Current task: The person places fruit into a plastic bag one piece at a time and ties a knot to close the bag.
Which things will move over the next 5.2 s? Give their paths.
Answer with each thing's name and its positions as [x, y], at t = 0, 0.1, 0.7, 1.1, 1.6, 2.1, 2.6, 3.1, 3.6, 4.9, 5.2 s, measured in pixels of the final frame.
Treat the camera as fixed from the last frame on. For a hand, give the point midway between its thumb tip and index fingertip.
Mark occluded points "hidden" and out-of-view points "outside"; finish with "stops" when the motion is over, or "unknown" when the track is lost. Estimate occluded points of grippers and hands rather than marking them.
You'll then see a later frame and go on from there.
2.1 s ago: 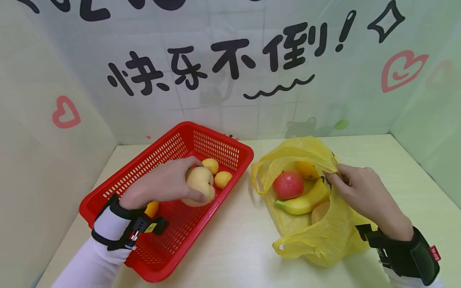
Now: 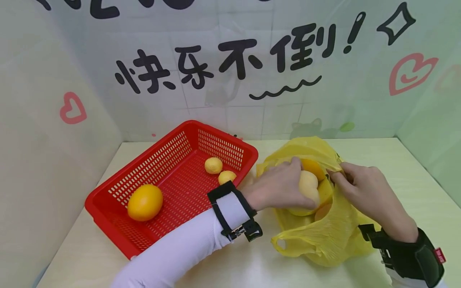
pale yellow peach: [304, 191] [305, 192] [319, 194] [325, 193] [328, 193] [326, 190] hidden hidden hidden hidden hidden
left hand: [302, 186] [304, 187] [316, 191] [323, 192] [322, 192] [316, 189] [317, 181] [317, 184] [320, 184] [245, 157] [210, 155]

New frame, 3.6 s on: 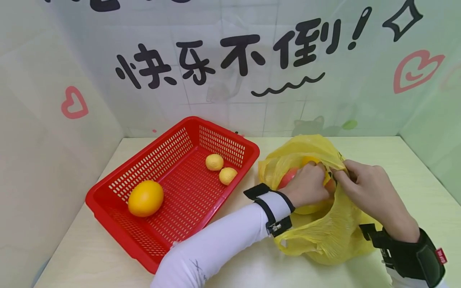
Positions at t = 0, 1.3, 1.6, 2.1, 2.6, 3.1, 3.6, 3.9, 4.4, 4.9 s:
large orange: [145, 198] [145, 198] [145, 198] [145, 198] [150, 198] [149, 199] [153, 202] [162, 200] [193, 190] [250, 192]
left hand: [321, 183] [247, 154] [211, 152] [178, 171] [163, 186] [157, 193] [158, 197] [166, 195] [189, 181] [242, 182]

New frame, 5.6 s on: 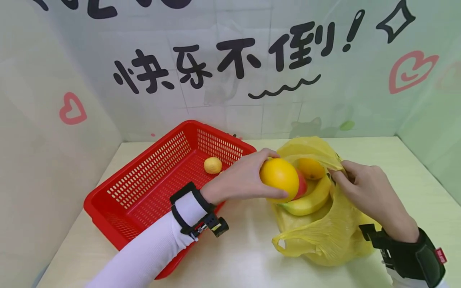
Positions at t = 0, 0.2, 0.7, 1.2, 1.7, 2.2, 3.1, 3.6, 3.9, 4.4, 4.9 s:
large orange: [279, 180] [288, 180] [303, 187] [311, 191] [316, 192] [322, 192] [324, 192] [323, 194] stops
left hand: [278, 174] [286, 174] [304, 180] [312, 182] [317, 188] [320, 191] [317, 190] [318, 186] [311, 183] [296, 172] [250, 147]

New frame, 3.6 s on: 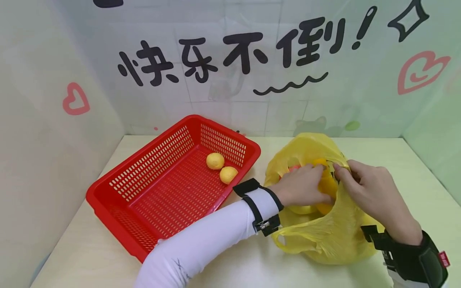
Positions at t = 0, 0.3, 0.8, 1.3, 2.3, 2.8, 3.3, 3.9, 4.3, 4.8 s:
small yellow fruit: [215, 161] [215, 161] [215, 161] [215, 161] [215, 161] [217, 161] [214, 163] [210, 163] [215, 151] [239, 150]
left hand: [322, 186] [315, 182] [300, 171] [254, 144] [219, 158] [220, 164] [217, 163] [213, 163] [218, 151] [241, 149]

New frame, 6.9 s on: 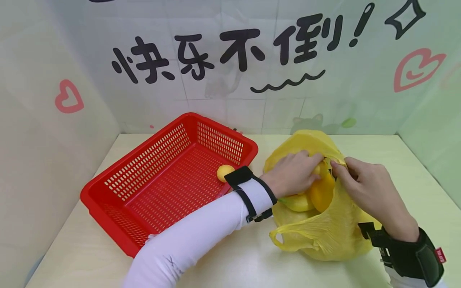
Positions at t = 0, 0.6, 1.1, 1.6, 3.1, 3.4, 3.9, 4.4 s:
left hand: [314, 169] [311, 167] [311, 166] [303, 164] [230, 162] [230, 167] [227, 175] [225, 176]

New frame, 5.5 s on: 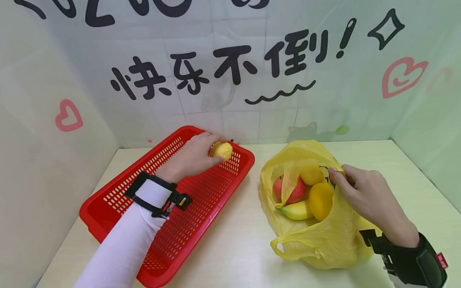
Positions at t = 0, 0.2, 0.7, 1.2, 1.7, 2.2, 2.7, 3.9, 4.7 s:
small yellow fruit: [222, 151] [229, 153] [253, 159] [277, 175] [296, 192] [305, 197] [306, 203] hidden [303, 223]
left hand: [223, 152] [230, 152] [253, 159] [277, 174] [294, 190] [301, 196] [301, 202] [307, 228] [286, 200]

